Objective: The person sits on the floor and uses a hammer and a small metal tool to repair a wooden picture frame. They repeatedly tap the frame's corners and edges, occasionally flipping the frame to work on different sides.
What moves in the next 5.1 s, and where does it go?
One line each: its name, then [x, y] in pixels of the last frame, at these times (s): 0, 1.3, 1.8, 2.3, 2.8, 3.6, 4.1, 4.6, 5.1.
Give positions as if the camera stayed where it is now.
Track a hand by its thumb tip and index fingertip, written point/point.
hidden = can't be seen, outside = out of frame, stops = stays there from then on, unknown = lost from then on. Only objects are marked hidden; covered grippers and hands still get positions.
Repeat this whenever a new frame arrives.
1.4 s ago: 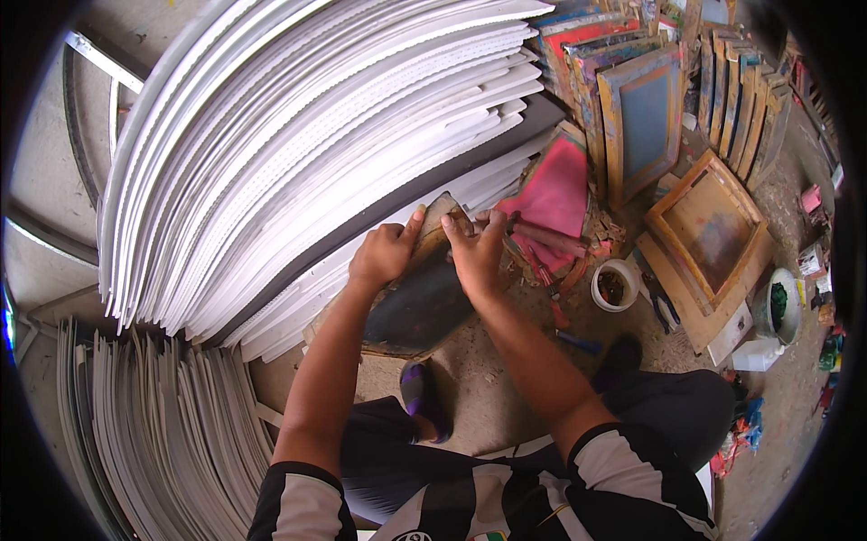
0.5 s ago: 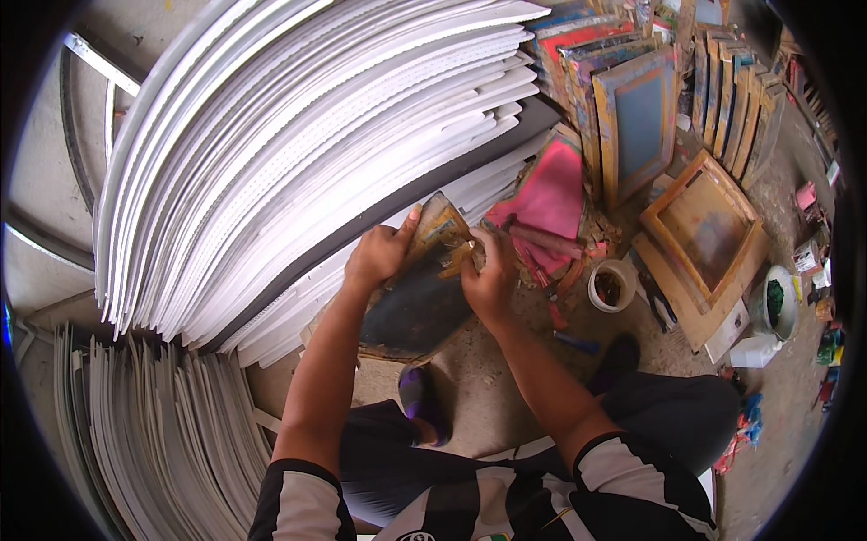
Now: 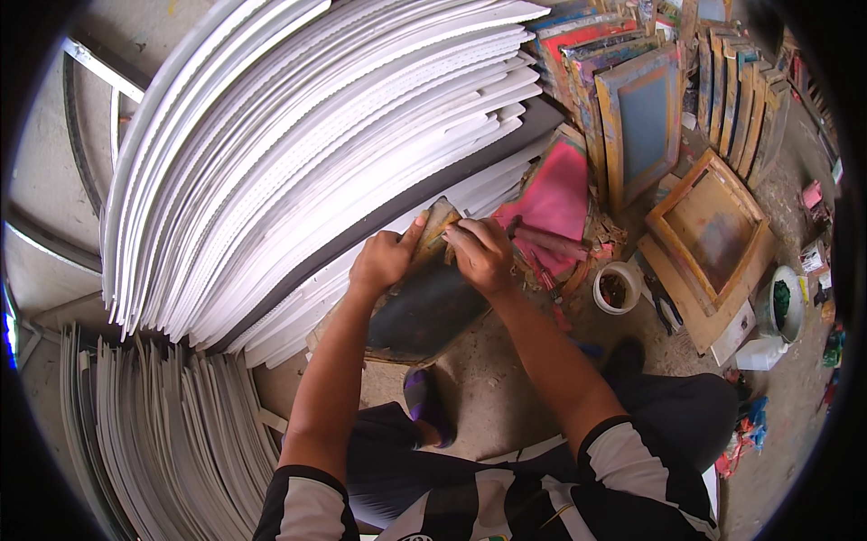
long strip of brown tape: hidden [422, 277] [415, 330] [405, 281] [360, 352] [464, 366] [425, 362] [386, 372] [380, 356]
left hand: [395, 243]/[409, 216] [418, 228]/[408, 239] [394, 203]/[384, 229] [387, 271]/[374, 286] [370, 262]/[355, 299] [360, 248]/[347, 285] [365, 245]/[354, 279] [366, 247]/[356, 284] [368, 249]/[357, 285]
right hand: [459, 236]/[453, 227] [424, 270]/[430, 282] [424, 334]/[427, 337] [418, 282]/[407, 281] [363, 359]/[385, 356] [514, 371]/[515, 368] [428, 346]/[444, 345] [377, 356]/[377, 355] [385, 366]/[381, 348]

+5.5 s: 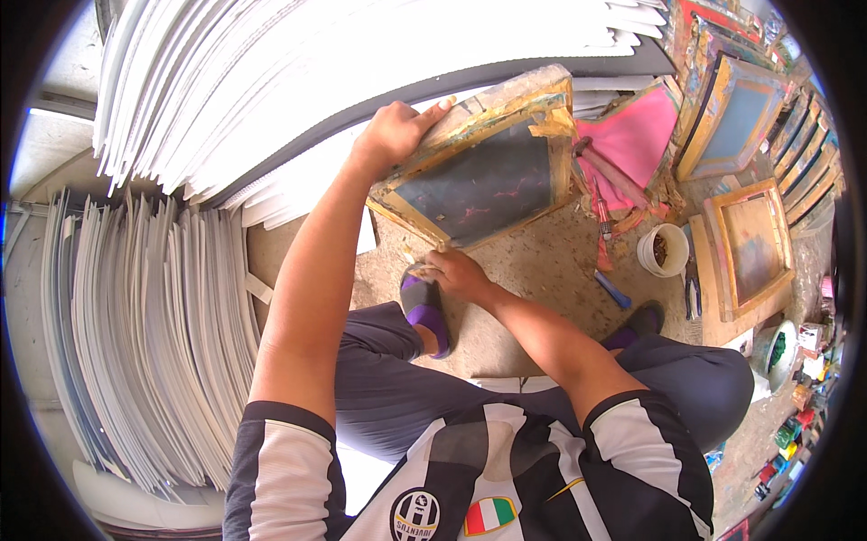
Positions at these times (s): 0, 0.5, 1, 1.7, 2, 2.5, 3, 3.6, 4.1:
wooden frame with dark mesh screen: [477, 166] [477, 165] [476, 168] [479, 164] [477, 166] [489, 169] [494, 172] [502, 176] [520, 173]
long strip of brown tape: [423, 268] [479, 266] [504, 250] [475, 251] [516, 236] [583, 212] [594, 204] [557, 222] [584, 228]
left hand: [450, 103]/[417, 143] [453, 98]/[417, 134] [457, 121]/[418, 135] [462, 128]/[420, 145] [461, 149]/[420, 149] [457, 154]/[421, 155] [455, 148]/[435, 122] [487, 151]/[457, 117] [508, 154]/[487, 117]
right hand: [433, 270]/[430, 261] [485, 285]/[491, 275] [506, 254]/[523, 247] [468, 256]/[478, 257] [488, 253]/[488, 255] [587, 220]/[592, 221] [612, 185]/[606, 182] [546, 221]/[547, 229] [586, 214]/[588, 217]

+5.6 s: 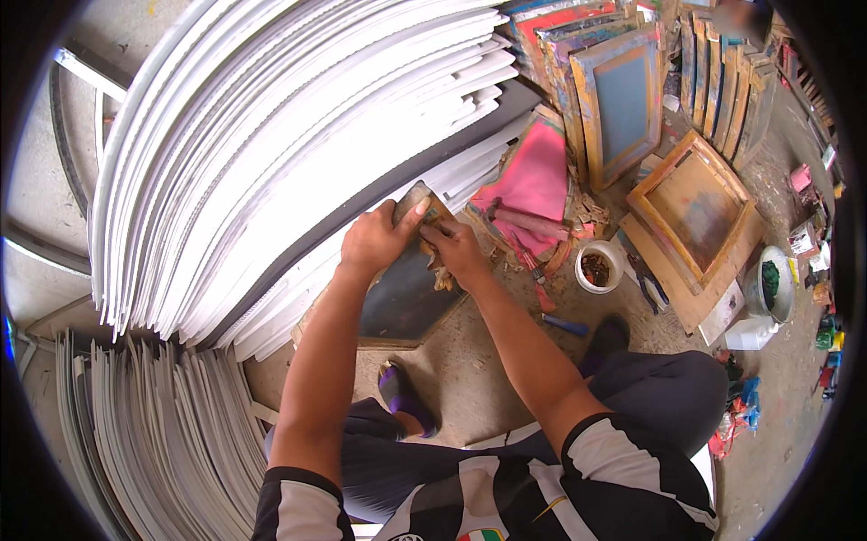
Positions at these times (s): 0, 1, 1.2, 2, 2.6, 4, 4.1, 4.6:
wooden frame with dark mesh screen: [402, 280] [401, 272] [398, 273] [401, 272] [412, 275] [390, 279] [387, 280] [378, 295]
crumpled piece of brown tape: [442, 270] hidden hidden [448, 227] [536, 200] [577, 209] stops
left hand: [417, 205]/[388, 222] [390, 190]/[386, 212] [391, 191]/[384, 212] [391, 192]/[383, 216] [389, 196]/[381, 220] [363, 204]/[346, 216] [354, 204]/[340, 219] [288, 240]/[300, 248]
right hand: [423, 225]/[427, 244] [419, 211]/[418, 194] [419, 209]/[422, 203] [455, 199]/[457, 196] [547, 201]/[550, 200] [503, 251]/[520, 243] [516, 254]/[533, 245] [524, 280]/[532, 276]

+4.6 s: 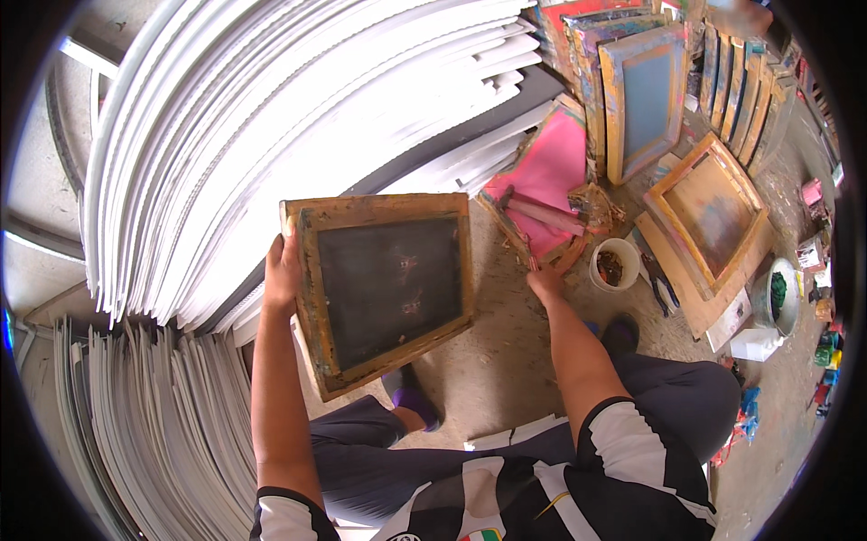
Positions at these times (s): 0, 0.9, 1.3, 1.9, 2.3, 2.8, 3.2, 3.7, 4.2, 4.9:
wooden frame with dark mesh screen: [386, 287] [423, 286] [423, 280] [426, 284] [430, 283] [447, 301] stops
left hand: [291, 227]/[303, 235] [324, 238]/[345, 231] [328, 232]/[353, 224] [333, 231]/[352, 221] [340, 234]/[354, 220] [364, 237]/[374, 216] [371, 237]/[382, 216] [374, 240]/[392, 222] [375, 239]/[394, 223] [380, 240]/[398, 233]
right hand: [534, 274]/[542, 269] [477, 215]/[484, 210] [370, 280]/[394, 279] [382, 267]/[399, 271] [383, 250]/[399, 256] [406, 209]/[404, 198] [411, 210]/[407, 198] [411, 210]/[410, 203] [412, 214]/[412, 200] [413, 208]/[418, 203]

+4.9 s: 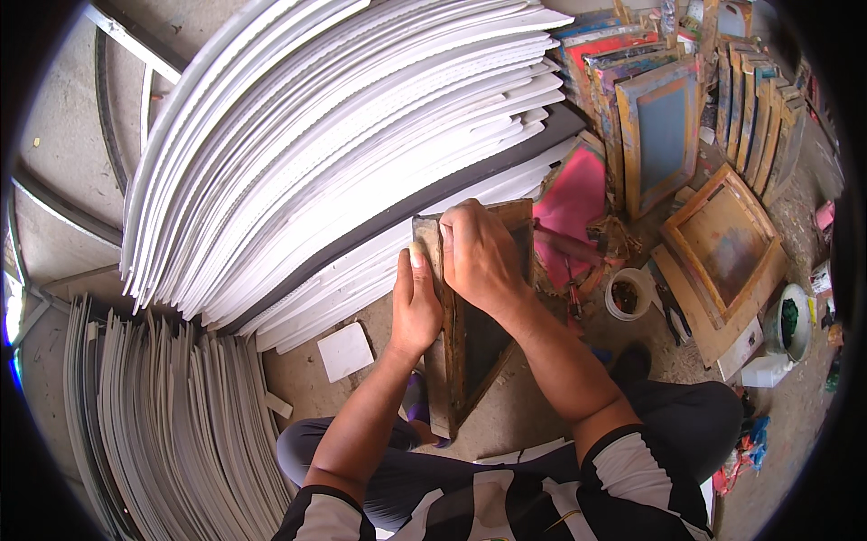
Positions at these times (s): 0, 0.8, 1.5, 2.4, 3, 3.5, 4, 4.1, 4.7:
wooden frame with dark mesh screen: [474, 315] [477, 311] [469, 304] [461, 299] [452, 300] [464, 298] [461, 295] stops
strip of tan tape: hidden [468, 223] [505, 216] [470, 222] [505, 240] [517, 243] [500, 218] [502, 222] [563, 243]
left hand: [415, 252]/[431, 249] [418, 253]/[431, 242] [401, 248]/[412, 236] [389, 238]/[409, 237] [360, 253]/[381, 243] [370, 255]/[391, 242] [366, 247]/[389, 239] [366, 244]/[390, 238] [352, 249]/[373, 243]
right hand: [447, 226]/[452, 221] [476, 215]/[478, 218] [517, 208]/[508, 212] [478, 225]/[478, 239] [535, 253]/[535, 254] [595, 211]/[588, 208] [495, 215]/[502, 223] [506, 219]/[510, 226] [581, 269]/[582, 266]

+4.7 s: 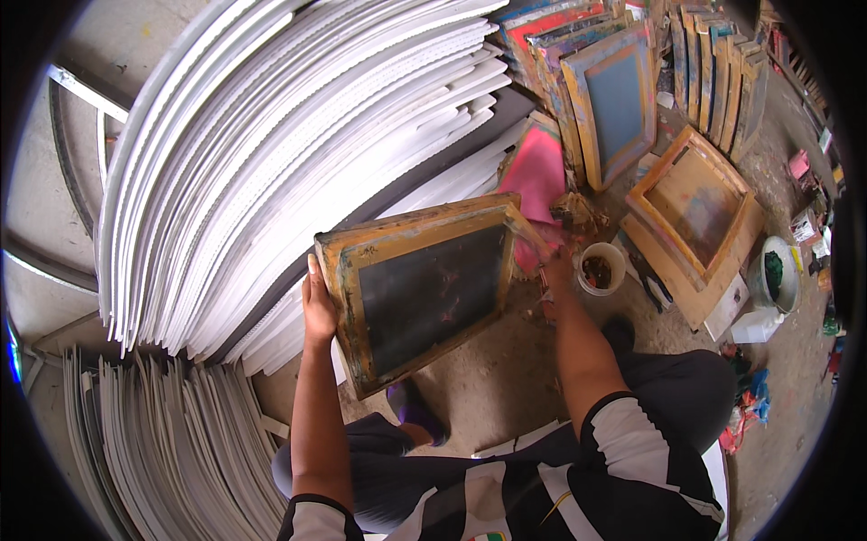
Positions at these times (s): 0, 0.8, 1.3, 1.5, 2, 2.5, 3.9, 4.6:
wooden frame with dark mesh screen: [424, 291] [402, 298] [399, 302] [403, 298] [407, 297] [410, 291] [401, 304] [406, 298]
strip of tan tape: [526, 227] [565, 210] hidden hidden hidden hidden hidden hidden
left hand: [310, 268]/[331, 258] [280, 304]/[301, 293] [279, 306]/[300, 296] [279, 297]/[302, 289] [292, 292]/[294, 280] [287, 287]/[305, 280] [283, 322]/[298, 310] [284, 330]/[304, 315]
right hand: [548, 251]/[548, 248] [570, 207]/[567, 210] [478, 217]/[486, 222] [492, 216]/[490, 223] [508, 227]/[509, 235] [492, 284]/[493, 289] [532, 205]/[540, 200] [514, 213]/[511, 212]

